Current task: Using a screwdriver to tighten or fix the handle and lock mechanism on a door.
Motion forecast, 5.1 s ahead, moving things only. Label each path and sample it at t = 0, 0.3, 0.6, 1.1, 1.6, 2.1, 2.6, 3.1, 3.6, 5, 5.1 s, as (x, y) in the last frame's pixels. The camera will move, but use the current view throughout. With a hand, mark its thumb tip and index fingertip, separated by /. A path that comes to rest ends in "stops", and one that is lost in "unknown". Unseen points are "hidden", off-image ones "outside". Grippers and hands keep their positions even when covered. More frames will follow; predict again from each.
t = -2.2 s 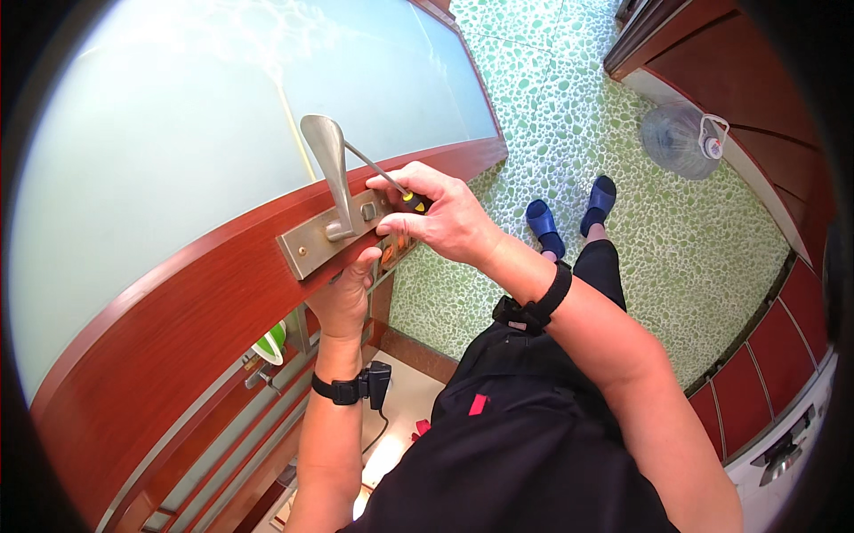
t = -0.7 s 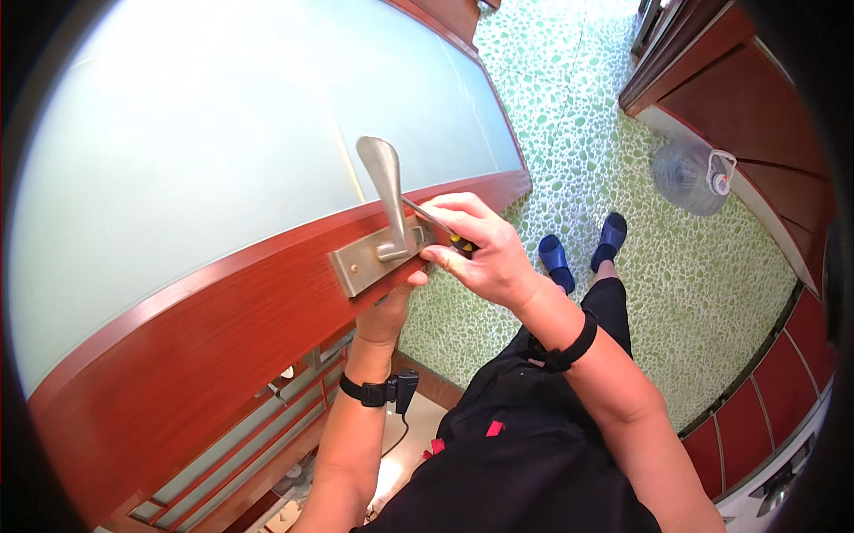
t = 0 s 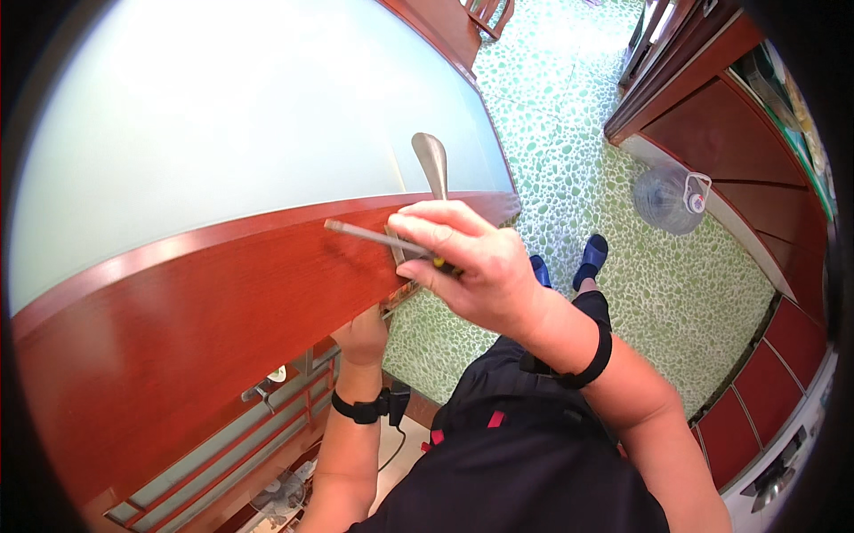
black and yellow screwdriver: (424, 253) (428, 241) (421, 230) (416, 251) (457, 293) (441, 276) (444, 273) (447, 257) (450, 258) (475, 259) (474, 259)
orange-handled screwdriver: hidden (397, 292) (405, 291) (377, 294) (360, 305) hidden hidden hidden hidden hidden hidden
red wooden door with frosted glass and metal handle: (314, 180) (309, 172) (310, 169) (295, 170) (281, 198) (278, 203) (277, 202) (280, 200) (281, 198) (303, 196) (303, 196)
left hand: (359, 274)/(362, 265) (381, 265)/(396, 271) (373, 251)/(395, 253) (350, 261)/(362, 246) (343, 289)/(323, 255) (351, 280)/(320, 249) (355, 276)/(340, 248) (364, 272)/(356, 246) (362, 272)/(348, 243) (338, 282)/(315, 244) (339, 281)/(315, 244)
right hand: (414, 266)/(399, 221) (404, 261)/(404, 213) (400, 256)/(406, 212) (403, 273)/(402, 227) (471, 307)/(455, 277) (459, 293)/(444, 267) (464, 287)/(448, 264) (461, 268)/(445, 252) (478, 263)/(452, 240) (483, 272)/(476, 252) (482, 272)/(474, 252)

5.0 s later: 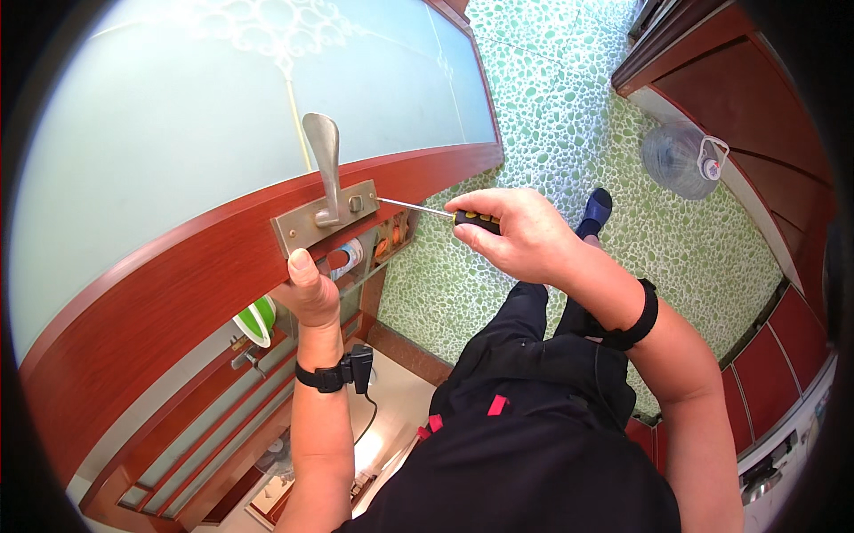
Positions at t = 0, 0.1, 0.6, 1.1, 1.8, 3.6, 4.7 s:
orange-handled screwdriver: hidden hidden hidden hidden (347, 258) (394, 267) (380, 245)
left hand: (294, 251)/(274, 209) (294, 250)/(274, 209) (295, 250)/(279, 212) (295, 252)/(274, 212) (299, 252)/(291, 210) (384, 233)/(381, 227) (379, 211)/(367, 202)
right hand: (461, 232)/(454, 208) (460, 232)/(452, 208) (465, 229)/(456, 206) (465, 229)/(456, 206) (457, 218)/(455, 220) (464, 194)/(463, 221) (456, 218)/(467, 227)

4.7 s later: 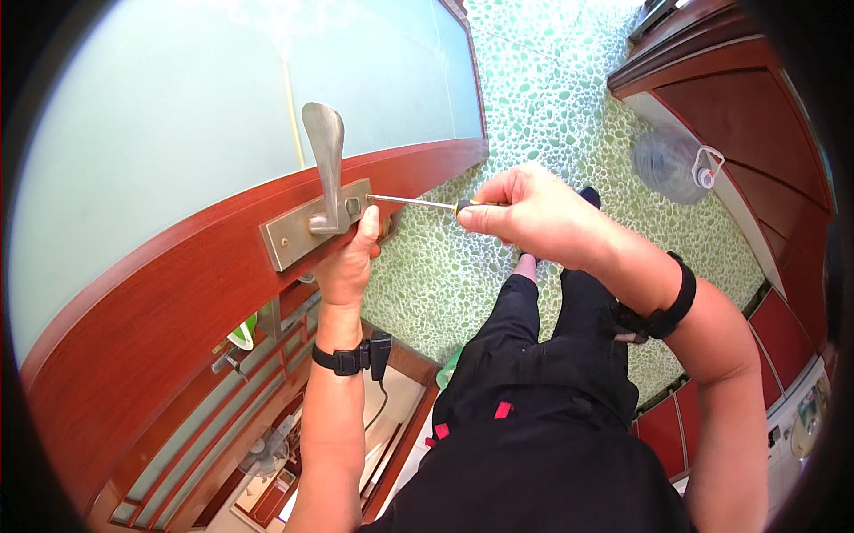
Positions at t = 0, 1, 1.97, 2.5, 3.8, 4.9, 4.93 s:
black and yellow screwdriver: (458, 207) (495, 201) (407, 188) (404, 182) (463, 185) (399, 211) (399, 210)
orange-handled screwdriver: (375, 249) hidden (391, 235) (390, 237) hidden (380, 266) (379, 265)
red wooden door with frosted glass and metal handle: (247, 157) (254, 150) (258, 140) (255, 136) (253, 128) (247, 128) (246, 127)
left hand: (374, 213)/(361, 202) (389, 222)/(377, 216) (387, 234)/(370, 202) (386, 229)/(374, 202) (357, 233)/(320, 196) (346, 227)/(361, 203) (345, 226)/(359, 202)
right hand: (463, 226)/(472, 234) (513, 203)/(512, 194) (388, 212)/(385, 172) (388, 209)/(385, 170) (439, 200)/(440, 191) (376, 236)/(367, 179) (375, 235)/(365, 179)

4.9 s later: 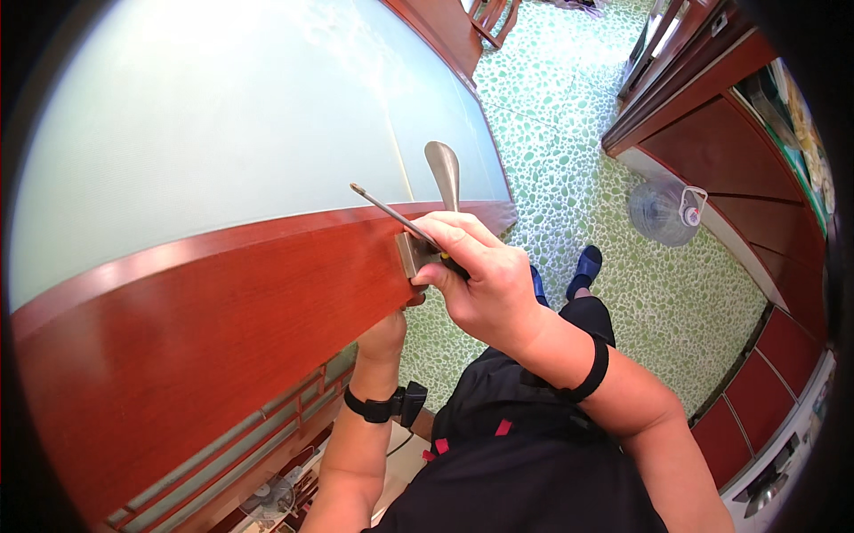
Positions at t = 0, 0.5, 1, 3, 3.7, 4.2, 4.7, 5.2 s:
black and yellow screwdriver: (438, 249) (452, 240) (473, 217) (479, 229) (526, 266) (523, 252) (507, 248) (507, 244)
orange-handled screwdriver: (415, 300) (417, 301) (426, 296) (451, 289) (370, 341) (401, 289) stops
red wooden door with frosted glass and metal handle: (314, 179) (317, 158) (332, 89) (327, 132) (281, 134) (286, 119) (266, 141) (255, 132)
left hand: (390, 267)/(400, 249) (392, 254)/(408, 243) (404, 231)/(419, 222) (431, 237)/(440, 236) (387, 306)/(362, 272) (437, 249)/(399, 235) (418, 250)/(383, 242) (418, 248)/(389, 242)
right hand: (418, 269)/(415, 225) (435, 257)/(432, 215) (452, 243)/(449, 204) (455, 242)/(455, 209) (541, 290)/(535, 262) (540, 273)/(536, 245) (521, 262)/(515, 238) (523, 255)/(516, 234)

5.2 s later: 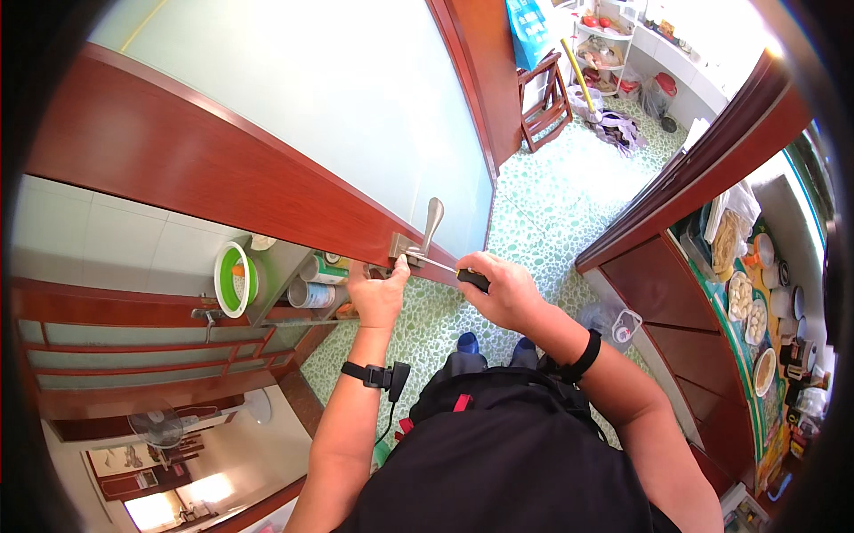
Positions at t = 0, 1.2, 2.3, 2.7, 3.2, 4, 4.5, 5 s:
right hand: (464, 284)/(465, 269) (466, 282)/(468, 269) (465, 284)/(465, 270) (470, 278)/(462, 265) (459, 279)/(463, 268) (454, 274)/(453, 271) (447, 282)/(446, 277) (440, 271)/(441, 280)

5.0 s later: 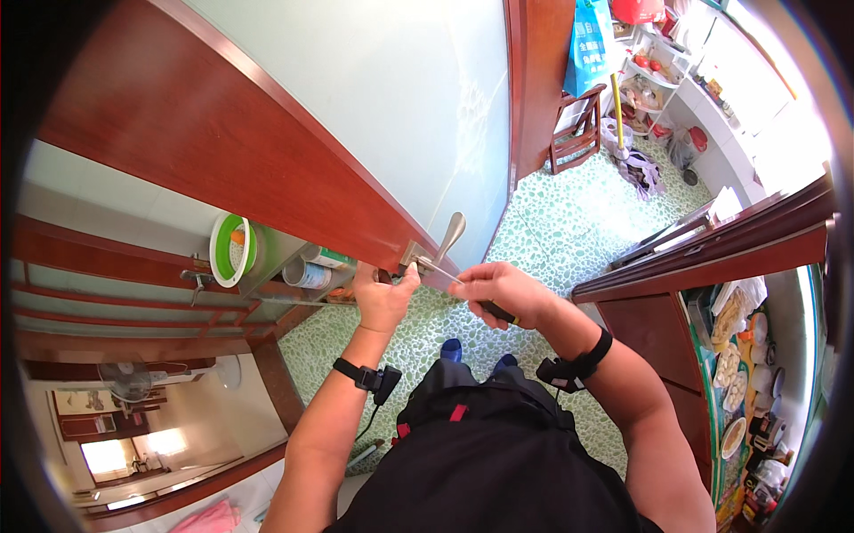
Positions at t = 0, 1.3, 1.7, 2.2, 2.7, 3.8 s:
black and yellow screwdriver: (470, 290) (472, 286) (469, 295) (473, 287) (487, 314) (464, 304)
orange-handled screwdriver: (384, 276) (387, 277) (388, 279) (387, 277) (398, 324) (392, 287)
red wooden door with frosted glass and metal handle: (384, 129) (389, 129) (385, 133) (387, 131) (381, 159) (379, 180)
left hand: (414, 266)/(399, 247) (417, 268)/(401, 250) (416, 269)/(399, 251) (415, 265)/(398, 248) (404, 287)/(376, 267) (419, 275)/(411, 266)
right hand: (458, 288)/(454, 296) (468, 275)/(458, 295) (458, 286)/(457, 299) (461, 275)/(458, 294) (484, 322)/(482, 315) (461, 313)/(465, 300)

